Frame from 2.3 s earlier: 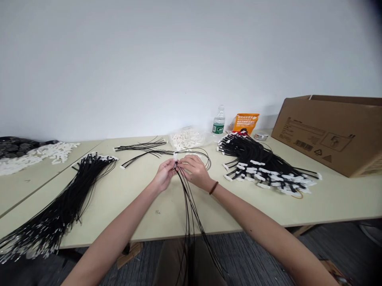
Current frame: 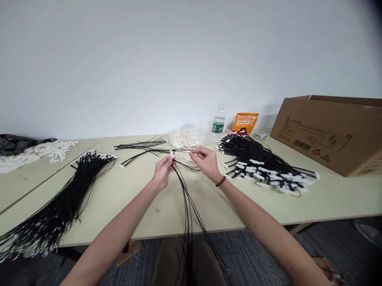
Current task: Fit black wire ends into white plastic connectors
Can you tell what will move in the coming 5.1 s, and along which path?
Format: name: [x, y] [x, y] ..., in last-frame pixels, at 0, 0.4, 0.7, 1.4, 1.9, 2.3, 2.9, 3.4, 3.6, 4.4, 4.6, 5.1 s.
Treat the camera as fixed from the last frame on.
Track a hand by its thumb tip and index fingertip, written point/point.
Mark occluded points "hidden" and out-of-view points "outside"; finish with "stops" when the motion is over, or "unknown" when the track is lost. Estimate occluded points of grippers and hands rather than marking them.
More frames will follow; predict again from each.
left hand: [174, 157]/[175, 159] [176, 158]/[177, 160] [180, 161]/[181, 163] [182, 163]/[182, 166] [177, 159]/[178, 161] [175, 158]/[176, 160] [176, 158]/[177, 161] [172, 156]/[174, 159] stops
right hand: [191, 153]/[191, 156] [190, 154]/[189, 156] [187, 157]/[186, 159] [186, 161]/[188, 163] [182, 168]/[174, 168] [194, 148]/[190, 148] [210, 138]/[207, 134] [189, 156]/[190, 162] stops

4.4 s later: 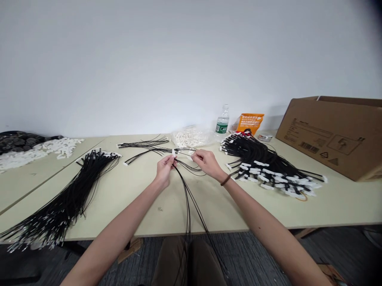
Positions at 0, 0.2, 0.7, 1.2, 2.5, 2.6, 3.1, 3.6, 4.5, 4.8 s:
left hand: [175, 155]/[177, 157] [175, 155]/[177, 157] [175, 155]/[177, 157] [175, 155]/[177, 157] [186, 162]/[186, 165] [186, 162]/[186, 165] [185, 161]/[186, 164] [177, 157]/[178, 158] [180, 159]/[181, 160] [180, 158]/[181, 159]
right hand: [193, 156]/[196, 162] [193, 156]/[196, 162] [193, 156]/[196, 162] [192, 156]/[195, 162] [190, 159]/[189, 164] [189, 159]/[189, 164] [189, 159]/[188, 162] [183, 168]/[178, 168] stops

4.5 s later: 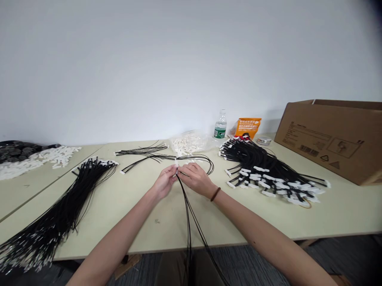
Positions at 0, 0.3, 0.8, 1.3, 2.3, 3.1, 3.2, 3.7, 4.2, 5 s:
right hand: [181, 176]/[177, 176] [181, 176]/[177, 176] [213, 142]/[211, 142] [189, 163]/[189, 165] [187, 166]/[186, 167] [184, 168]/[184, 171] [184, 168]/[184, 170] [185, 168]/[181, 166] [180, 178]/[178, 180] [209, 145]/[207, 141]

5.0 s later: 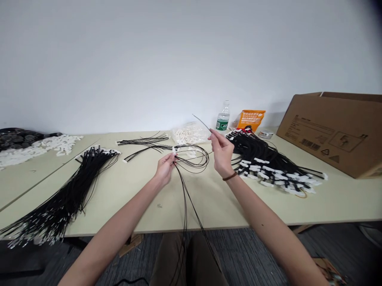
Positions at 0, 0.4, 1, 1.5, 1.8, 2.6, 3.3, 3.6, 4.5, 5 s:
right hand: [211, 136]/[209, 132] [190, 152]/[192, 157] [190, 154]/[192, 159] [190, 154]/[193, 159] [189, 153]/[195, 158] [187, 157]/[186, 159] [186, 157]/[184, 158] [183, 167]/[177, 166] [182, 166]/[180, 167] [184, 159]/[180, 158]

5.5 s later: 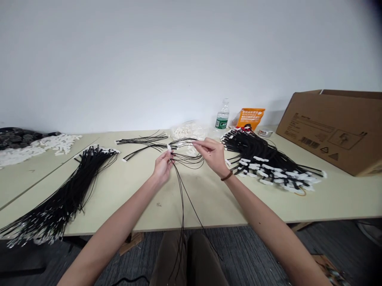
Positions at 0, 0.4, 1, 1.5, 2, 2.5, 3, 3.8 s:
left hand: [172, 151]/[173, 151] [173, 151]/[173, 151] [174, 151]/[175, 152] [178, 153]/[178, 155] [182, 156]/[183, 157] [180, 155]/[181, 155] [179, 155]/[180, 156] [175, 152]/[177, 153]
right hand: [196, 144]/[193, 145] [191, 150]/[190, 152] [191, 150]/[190, 152] [188, 155]/[187, 157] [186, 158]/[186, 161] [183, 161]/[180, 160] [180, 167]/[180, 170] [209, 134]/[208, 129]

